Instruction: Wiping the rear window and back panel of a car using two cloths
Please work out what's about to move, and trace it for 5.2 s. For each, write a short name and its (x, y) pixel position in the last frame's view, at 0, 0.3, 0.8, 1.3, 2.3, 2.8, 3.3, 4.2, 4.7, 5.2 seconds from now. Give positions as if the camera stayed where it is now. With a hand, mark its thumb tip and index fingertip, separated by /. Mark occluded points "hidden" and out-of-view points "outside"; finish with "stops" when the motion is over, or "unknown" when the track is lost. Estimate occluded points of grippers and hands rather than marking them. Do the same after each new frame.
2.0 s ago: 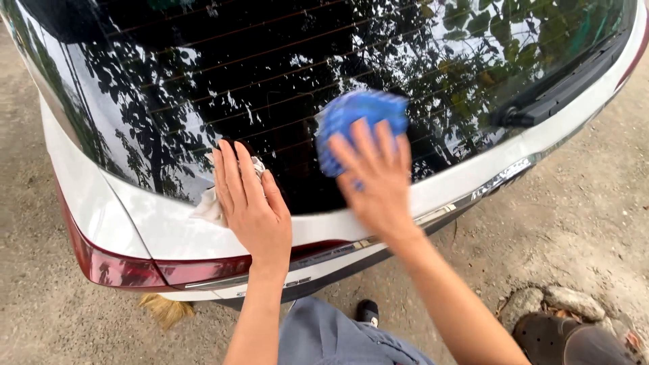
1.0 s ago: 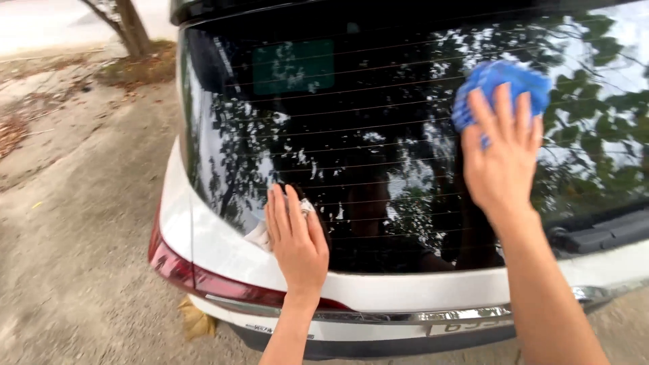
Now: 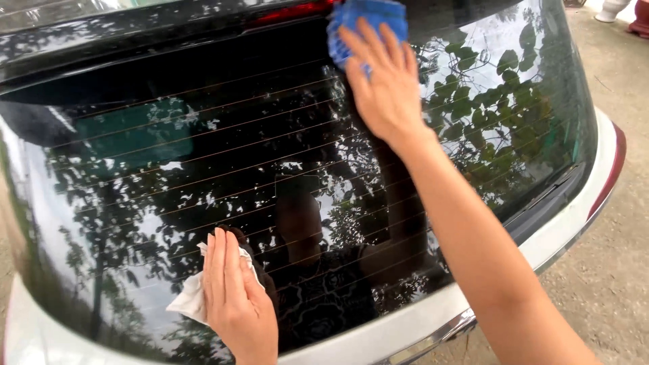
blue cloth: (367, 30) (482, 7) (411, 26) outside outside outside (462, 30) (549, 6) (521, 22) (388, 97)
white cloth: (208, 284) (287, 245) (389, 184) (376, 185) (385, 166) (382, 172) (391, 168) (388, 175) (385, 178) (375, 184)
left hand: (240, 260)/(229, 236) (317, 224)/(310, 198) (417, 163)/(405, 139) (407, 174)/(387, 151) (410, 160)/(395, 137) (399, 165)/(380, 150) (403, 157)/(381, 145) (395, 167)/(379, 152) (397, 163)/(384, 146) (395, 171)/(382, 150)
right hand: (349, 55)/(344, 26) (473, 21)/outside (403, 57)/(381, 31) (533, 5)/outside outside outside (448, 69)/(443, 33) (555, 10)/(546, 1) (503, 41)/(502, 14) (374, 142)/(365, 105)

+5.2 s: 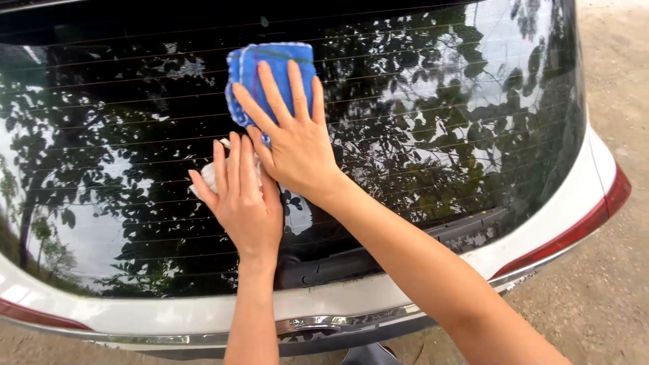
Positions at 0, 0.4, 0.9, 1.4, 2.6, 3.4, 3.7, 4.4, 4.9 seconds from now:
blue cloth: (271, 83) (382, 68) (554, 40) (580, 70) (364, 172) (575, 115) (576, 124) (288, 232) (420, 189)
white cloth: (225, 174) (241, 171) (253, 170) (254, 165) (239, 175) (270, 170) (260, 168) (216, 183) (215, 184)
left hand: (260, 166)/(245, 140) (264, 161)/(248, 141) (262, 162)/(247, 141) (267, 161)/(252, 141) (257, 162)/(241, 141) (270, 159)/(257, 137) (259, 159)/(247, 137) (237, 181)/(224, 158) (233, 180)/(218, 158)
right hand: (246, 129)/(236, 87) (366, 104)/(362, 65) (543, 58)/(550, 27) (583, 76)/(576, 68) (363, 217)/(347, 181) (568, 130)/(580, 112) (578, 140)/(589, 121) (318, 264)/(283, 271) (454, 225)/(413, 221)

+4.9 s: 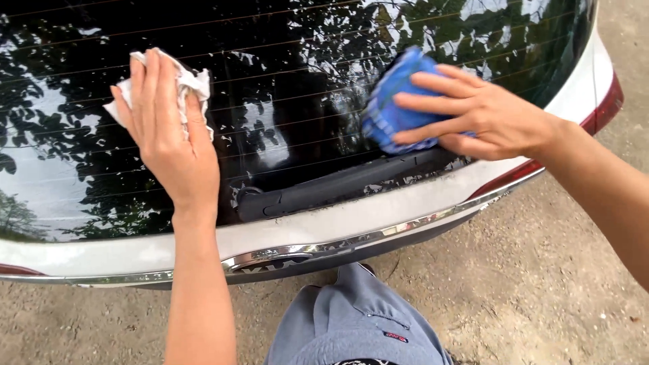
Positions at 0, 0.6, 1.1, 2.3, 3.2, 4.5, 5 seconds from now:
blue cloth: (411, 101) (491, 157) (304, 215) (532, 141) (614, 68) (542, 154) (531, 159)
white cloth: (164, 93) (169, 96) (165, 84) (218, 96) hidden (503, 186) (493, 190)
left hand: (187, 89)/(163, 58) (189, 89)/(165, 62) (195, 79)/(172, 49) (213, 87)/(206, 62) unknown
right hand: (446, 142)/(401, 139) (459, 192)/(482, 154) (280, 249)/(276, 213) (502, 170)/(524, 138) (587, 94)/(602, 61) (552, 180)/(573, 156) (518, 177)/(533, 157)

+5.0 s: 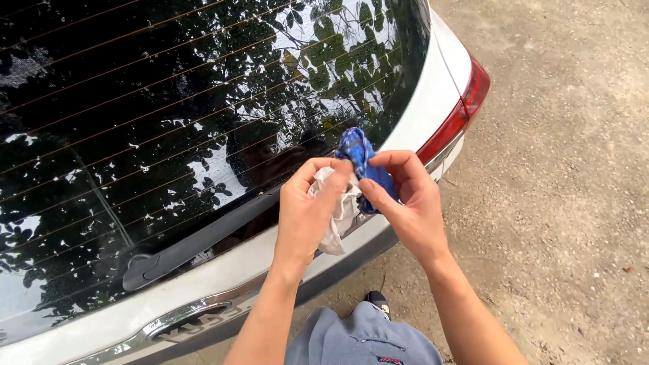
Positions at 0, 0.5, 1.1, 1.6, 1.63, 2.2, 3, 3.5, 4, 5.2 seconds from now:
blue cloth: (365, 167) (347, 181) (257, 168) (199, 98) (197, 94) (202, 102) (216, 128) (191, 132) (171, 132) outside
white cloth: (336, 208) (318, 211) (162, 209) (34, 121) (36, 111) (93, 101) (153, 198) (185, 206) (118, 217) (51, 239)
left hand: (352, 171)/(351, 169) (339, 176)/(336, 189) (142, 153)/(154, 164) (24, 51)/(11, 61) (35, 47)/(18, 57) (92, 72)/(63, 86) (152, 167)/(154, 166) (185, 176)/(194, 135) (76, 178)/(91, 169) (88, 245)/(52, 227)
right hand: (363, 186)/(374, 162) (342, 183)/(360, 161) (348, 81)/(351, 79) outside outside (263, 44)/(266, 46) (283, 97)/(281, 38) (192, 105)/(219, 107) (173, 182)/(130, 153) (94, 41)/outside

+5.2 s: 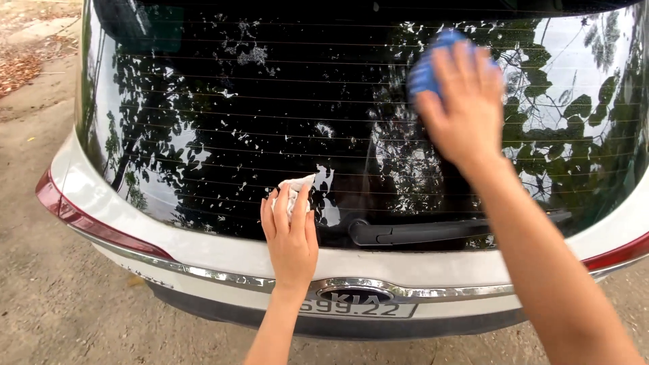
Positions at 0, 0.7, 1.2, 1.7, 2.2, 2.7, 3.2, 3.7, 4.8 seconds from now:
blue cloth: (446, 69) (307, 46) (429, 44) (630, 74) (411, 5) (245, 48) (384, 51) (333, 1) (471, 19)
white cloth: (294, 195) (298, 200) (280, 199) (302, 206) (326, 214) (225, 203) (179, 185) (196, 191) (205, 199)
right hand: (423, 94)/(436, 51) (278, 71)/(284, 34) (397, 66)/(415, 23) (615, 80)/(640, 68) (399, 33)/outside (226, 87)/(221, 43) (363, 68)/(369, 23) (304, 22)/outside (474, 30)/(459, 10)

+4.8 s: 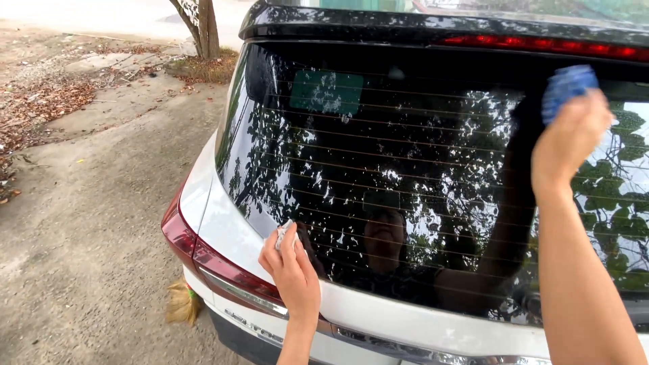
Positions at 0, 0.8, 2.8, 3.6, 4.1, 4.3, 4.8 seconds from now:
blue cloth: (568, 93) (271, 24) outside (408, 121) (606, 179) (471, 168) (484, 222)
white cloth: (284, 235) (280, 237) (265, 234) (254, 249) stops
left hand: (297, 245)/(296, 228) (295, 247)/(296, 229) (271, 234)/(266, 227) (262, 248)/(262, 237) stops
right hand: (571, 103)/(554, 85) (309, 51)/(268, 41) outside (395, 142)/(395, 108) (583, 166)/(607, 149) (449, 175)/(467, 145) (465, 244)/(480, 208)

